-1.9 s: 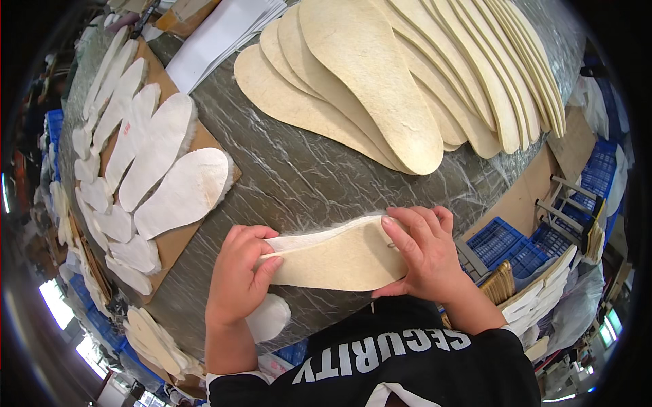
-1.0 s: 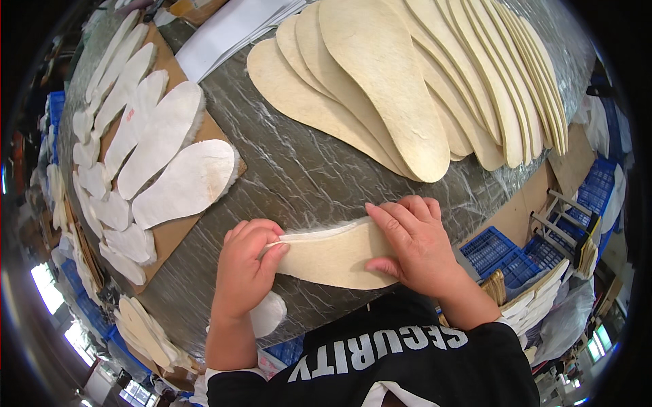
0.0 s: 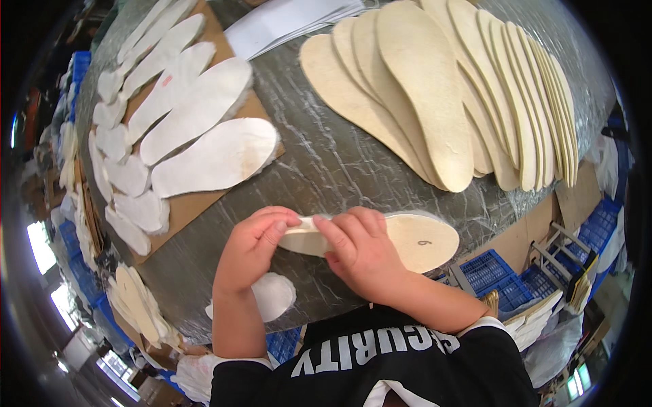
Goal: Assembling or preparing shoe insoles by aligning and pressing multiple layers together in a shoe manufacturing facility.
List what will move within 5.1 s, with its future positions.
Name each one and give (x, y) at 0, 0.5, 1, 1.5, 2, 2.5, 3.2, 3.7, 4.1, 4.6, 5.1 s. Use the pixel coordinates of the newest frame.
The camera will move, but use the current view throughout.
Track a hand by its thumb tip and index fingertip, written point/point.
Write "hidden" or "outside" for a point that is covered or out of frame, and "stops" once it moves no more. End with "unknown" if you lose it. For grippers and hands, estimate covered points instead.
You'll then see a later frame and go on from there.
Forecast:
beige felt insole: (377, 240) (363, 253) (365, 253) (367, 253) (371, 251) (372, 258) (372, 257) (363, 257) (341, 274) (371, 289) (372, 328)
white fleece insole liner: (382, 215) (317, 235) (313, 233) (317, 231) (319, 231) (325, 243) (325, 241) (329, 240) (319, 243) (365, 302) (369, 338)
left hand: (286, 229)/(293, 227) (284, 235)/(287, 239) (295, 236)/(296, 241) (302, 238)/(303, 245) (302, 247)/(304, 249) (305, 252)/(309, 260) (302, 258)/(301, 263) (307, 266)/(298, 256) (286, 249)/(281, 252) (318, 310)/(312, 316) (335, 330)/(336, 331)
right hand: (333, 257)/(315, 223) (333, 254)/(331, 247) (335, 245)/(341, 238) (337, 243)/(342, 236) (337, 243)/(345, 235) (338, 257)/(347, 251) (336, 250)/(345, 243) (347, 265)/(353, 236) (335, 266)/(337, 253) (340, 272)/(334, 272) (336, 298)/(329, 304)

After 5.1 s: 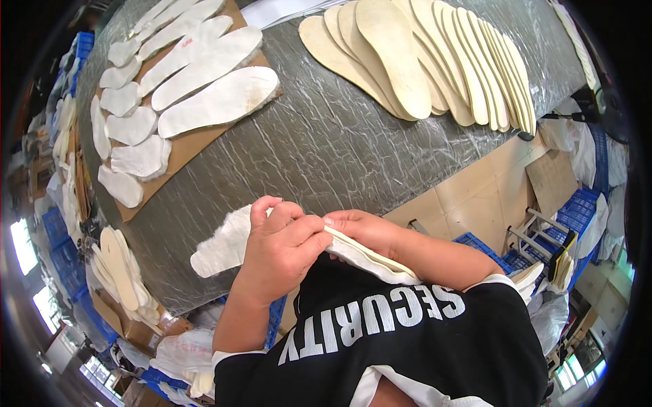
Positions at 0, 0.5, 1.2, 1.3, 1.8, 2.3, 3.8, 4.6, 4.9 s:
beige felt insole: (359, 247) (359, 251) (343, 231) (342, 231) (338, 239) (341, 241) (332, 181) (342, 166) (344, 158)
white fleece insole liner: (357, 259) (359, 264) (346, 250) (345, 250) (349, 260) (360, 262) (349, 211) (351, 189) (358, 179)
left hand: (324, 246)/(324, 240) (323, 251)/(325, 243) (300, 245)/(295, 239) (298, 245)/(293, 241) (304, 247)/(298, 243) (331, 271)/(331, 270) (309, 199)/(306, 191) (322, 191)/(320, 183) (323, 178)/(319, 175)
right hand: (322, 222)/(316, 234) (326, 224)/(315, 243) (363, 230)/(340, 234) (380, 255)/(348, 239) (369, 252)/(357, 248) (334, 224)/(335, 223) (374, 221)/(366, 194) (367, 185)/(370, 172) (379, 177)/(385, 151)

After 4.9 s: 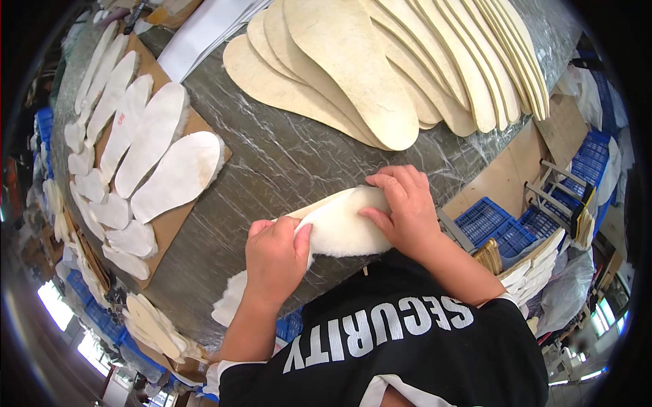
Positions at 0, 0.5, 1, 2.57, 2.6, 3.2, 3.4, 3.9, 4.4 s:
beige felt insole: (324, 202) (321, 204) (315, 209) (312, 211) (311, 210) (319, 203) (309, 216) (283, 261) (331, 343)
white fleece insole liner: (344, 224) (337, 224) (331, 226) (322, 231) (321, 230) (331, 225) (320, 226) (291, 276) (339, 354)
left hand: (307, 230)/(302, 228) (309, 228)/(304, 227) (307, 232)/(301, 229) (267, 236)/(264, 231) (267, 235)/(263, 230) (273, 249)/(269, 242) (276, 246)/(271, 242) (267, 288)/(252, 287) (306, 353)/(288, 358)
right hand: (369, 213)/(370, 184) (363, 245)/(344, 225) (357, 242)/(337, 222) (317, 260)/(295, 243) (317, 260)/(294, 243) (322, 253)/(291, 236) (305, 251)/(282, 222) (298, 276)/(287, 257) (330, 353)/(321, 338)

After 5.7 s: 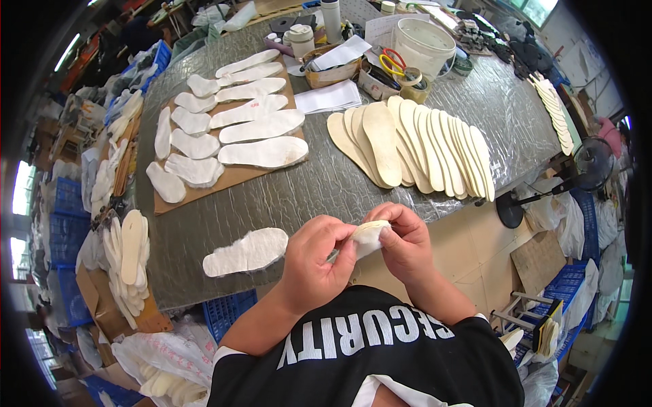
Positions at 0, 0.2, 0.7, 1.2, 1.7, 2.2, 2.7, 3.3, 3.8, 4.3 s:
beige felt insole: (375, 225) (371, 227) (352, 228) (335, 240) (290, 254) (298, 244) (316, 241) (92, 253) (135, 243) (132, 245)
white fleece insole liner: (367, 241) (365, 245) (365, 219) (356, 240) (286, 219) (292, 226) hidden hidden hidden hidden
white fleece insole liner: (247, 252) (247, 252) (247, 252) (247, 252) (217, 208) (232, 210) (232, 210) (240, 210) (250, 217) (290, 243)
left hand: (355, 241)/(352, 234) (360, 236)/(358, 233) (364, 234)/(349, 221) (329, 209)/(317, 182) (258, 201)/(254, 193) (260, 226)/(260, 225) (287, 251)/(281, 247) (99, 293)/(93, 288) (135, 273)/(130, 269) (232, 239)/(238, 234)
right hand: (379, 235)/(376, 230) (372, 232)/(368, 227) (369, 182)/(361, 183) (374, 182)/(317, 171) (289, 255)/(286, 243) (296, 237)/(295, 211) (303, 264)/(297, 231) (291, 216)/(297, 200) (294, 217)/(296, 215) (389, 190)/(397, 178)

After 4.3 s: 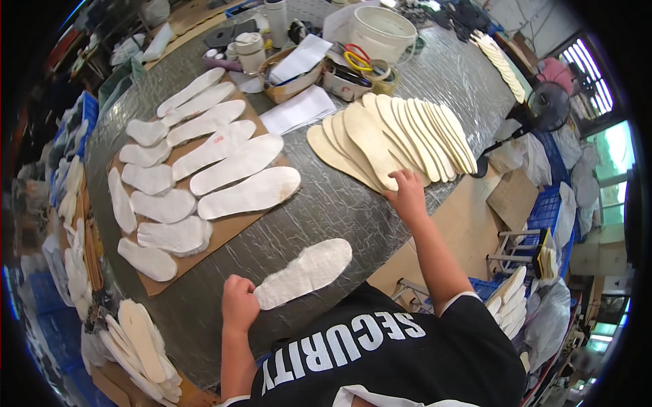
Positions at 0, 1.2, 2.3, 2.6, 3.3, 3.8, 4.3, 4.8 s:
white fleece insole liner: (304, 274) (318, 267) (318, 267) (323, 265) (324, 273) (325, 275) (312, 282) (309, 279)
beige felt insole: (373, 146) (334, 194) (308, 275) (317, 270) (317, 270) (324, 265) (306, 273) (304, 272)
beige felt insole: (351, 148) (316, 136) (365, 180) stops
left hand: (247, 294)/(251, 288) (313, 172)/(347, 176) (295, 320)/(284, 284) (294, 312)/(289, 278) (292, 311)/(291, 276) unknown
right hand: (386, 192)/(391, 178) (334, 197)/(337, 173) (355, 261)/(350, 245) (345, 271)/(332, 258) (344, 271)/(329, 260) (345, 271)/(330, 259) (350, 281)/(337, 270) (335, 300)/(320, 291)

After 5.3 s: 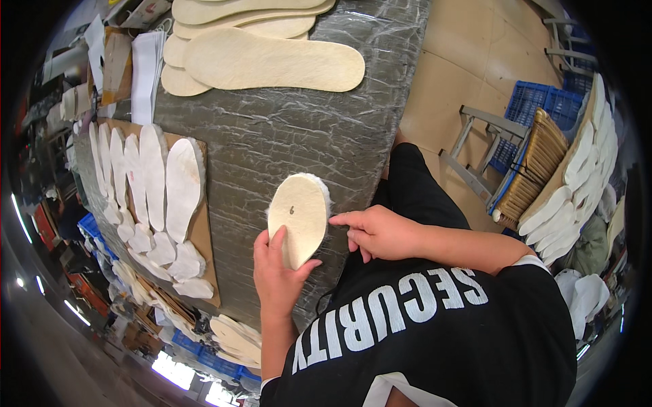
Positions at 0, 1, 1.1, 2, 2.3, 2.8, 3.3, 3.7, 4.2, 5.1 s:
white fleece insole liner: hidden hidden hidden (278, 242) (273, 254) (279, 246) (270, 253) hidden hidden hidden
white fleece insole liner: (326, 209) (271, 223) (271, 224) (261, 250) (255, 267) (263, 262) (255, 271) (258, 269) (253, 276) (258, 276)
beige felt insole: (298, 221) (308, 231) (309, 231) (297, 241) (291, 246) (294, 242) (285, 248) (293, 239) (282, 259) (288, 257)
left hand: (316, 265)/(281, 230) (301, 247)/(284, 237) (299, 243)/(287, 237) (289, 273)/(276, 269) (280, 272)/(281, 266) (288, 264)/(290, 262) (278, 266)/(281, 264) (279, 270)/(281, 267) (278, 279)/(275, 269) (275, 285)/(278, 286)
right hand: (352, 235)/(331, 224) (354, 233)/(300, 206) (354, 235)/(300, 204) (303, 268)/(273, 255) (293, 259)/(281, 261) (287, 248)/(283, 242) (275, 246)/(269, 242) (285, 243)/(276, 236) (291, 258)/(275, 258) (297, 260)/(273, 249)

